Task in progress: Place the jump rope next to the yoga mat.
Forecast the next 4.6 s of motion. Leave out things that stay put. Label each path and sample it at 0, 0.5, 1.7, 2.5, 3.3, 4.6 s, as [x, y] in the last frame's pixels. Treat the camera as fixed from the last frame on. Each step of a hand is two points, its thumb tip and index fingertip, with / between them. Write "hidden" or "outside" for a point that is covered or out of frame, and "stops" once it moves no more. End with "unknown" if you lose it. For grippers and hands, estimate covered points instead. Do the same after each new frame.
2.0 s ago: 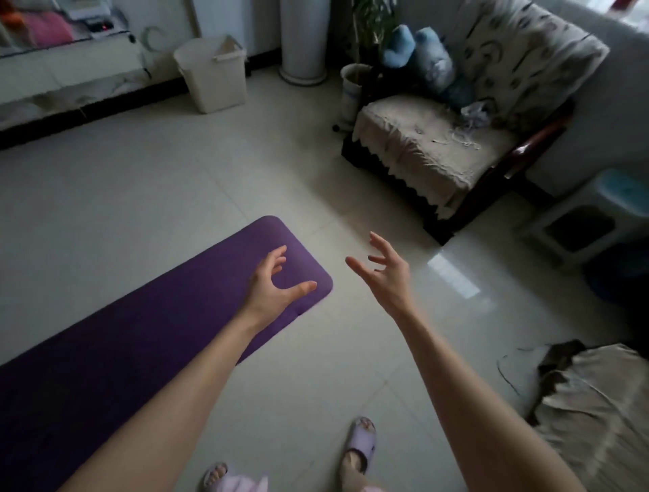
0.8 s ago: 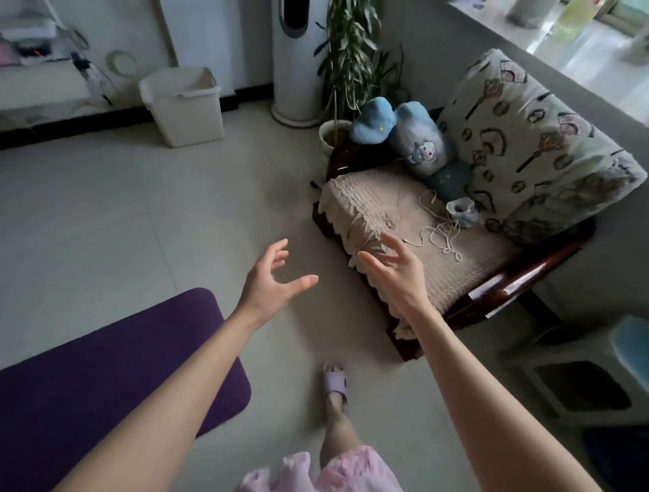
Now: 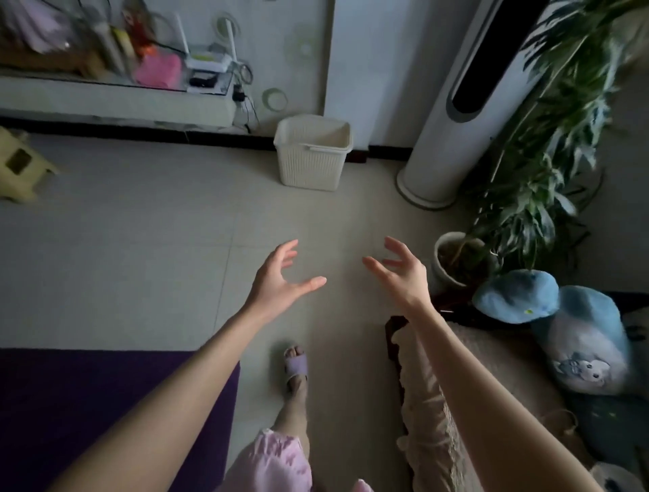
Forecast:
blue jump rope: hidden hidden [289, 160] [289, 160] [289, 159] [309, 64]
left hand: [323, 278]/[298, 239] [316, 132]/[297, 113] [299, 57]/[287, 60] [298, 114]/[287, 118] [296, 156]/[287, 159] [305, 55]/[308, 58]
right hand: [364, 256]/[384, 235] [344, 118]/[359, 113] [313, 54]/[321, 56] [303, 110]/[308, 113] [291, 148]/[291, 151] [307, 51]/[306, 62]

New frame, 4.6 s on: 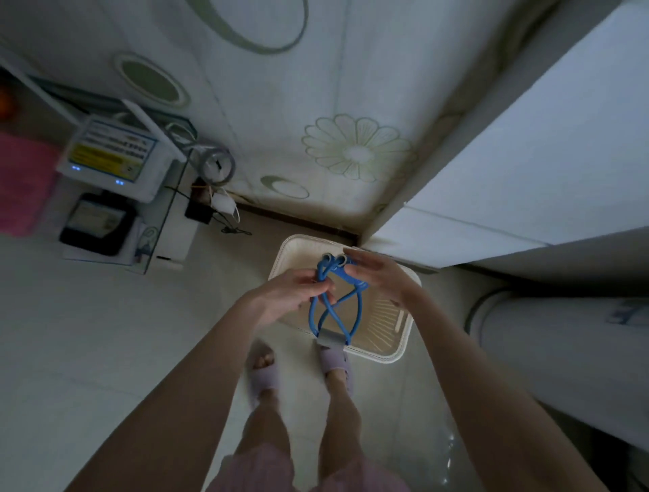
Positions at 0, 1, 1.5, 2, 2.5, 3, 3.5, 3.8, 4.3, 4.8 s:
blue jump rope: [338, 297] [241, 474] outside outside outside outside outside outside outside outside
left hand: [329, 284]/[336, 291] [240, 491]/outside outside outside outside outside outside outside outside outside
right hand: [340, 267]/[340, 251] outside outside outside outside outside outside outside outside outside

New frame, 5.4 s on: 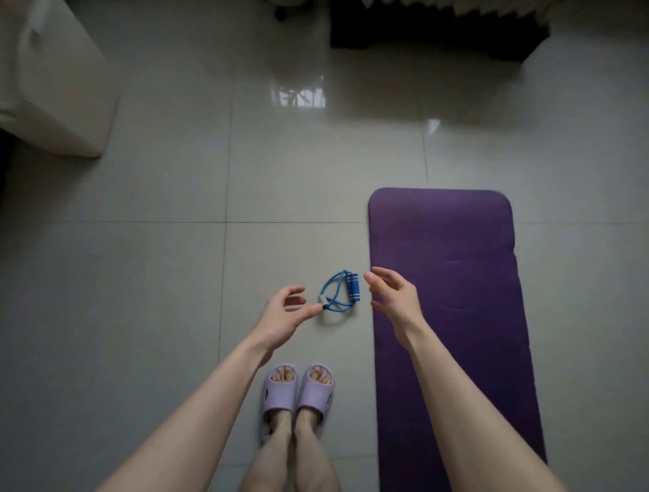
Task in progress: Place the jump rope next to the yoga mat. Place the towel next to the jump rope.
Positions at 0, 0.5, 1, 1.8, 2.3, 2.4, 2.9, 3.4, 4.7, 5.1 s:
folded pink towel: outside outside outside outside outside outside outside outside [271, 233] [342, 235]
left hand: [320, 305]/[307, 287] [71, 343]/[64, 307] outside outside outside outside outside outside [232, 231]/[221, 211] [334, 229]/[324, 215]
right hand: [366, 273]/[368, 269] [167, 258]/[192, 239] outside outside outside outside outside outside [259, 185]/[268, 180] [358, 200]/[361, 194]

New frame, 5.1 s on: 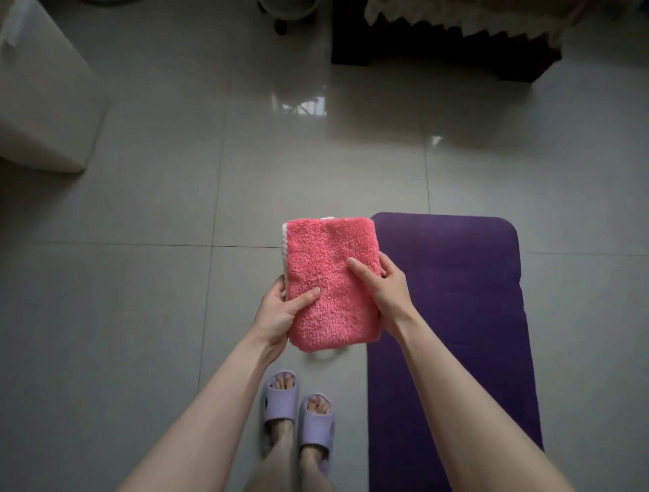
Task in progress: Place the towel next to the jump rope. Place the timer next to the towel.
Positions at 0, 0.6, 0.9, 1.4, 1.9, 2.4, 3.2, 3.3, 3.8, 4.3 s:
folded pink towel: [332, 284] [340, 265] [343, 259] [340, 261] [350, 262] stops
left hand: [320, 291]/[310, 272] [333, 269]/[328, 260] [334, 265]/[330, 257] [330, 267]/[316, 255] [308, 272]/[290, 256] [23, 352]/[8, 295] unknown
right hand: [347, 261]/[352, 253] [348, 257]/[353, 252] [347, 256]/[352, 250] [348, 258]/[364, 248] [340, 251]/[355, 238] [130, 242]/[181, 191] unknown

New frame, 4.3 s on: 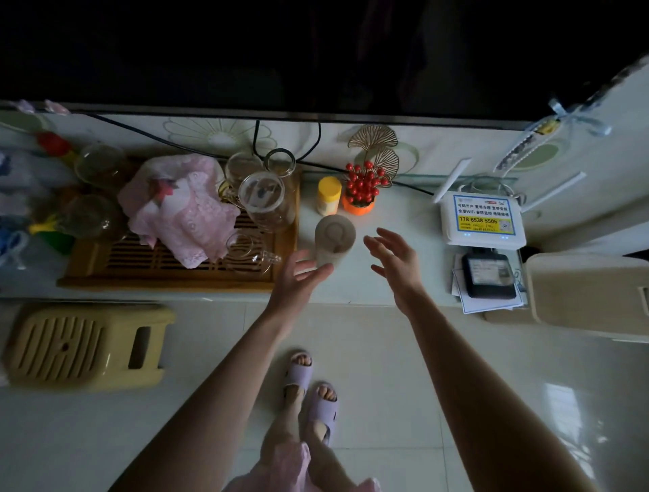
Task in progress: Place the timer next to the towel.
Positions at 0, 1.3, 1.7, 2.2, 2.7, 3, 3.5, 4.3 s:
beige bottle with round lid: [334, 240] [362, 252] [436, 310] [536, 490] outside outside outside outside
left hand: [330, 263]/[315, 250] [365, 253]/[366, 235] [446, 321]/[453, 303] outside outside outside outside outside
right hand: [362, 237]/[373, 229] [374, 230]/[364, 233] [469, 302]/[452, 299] outside outside outside outside outside

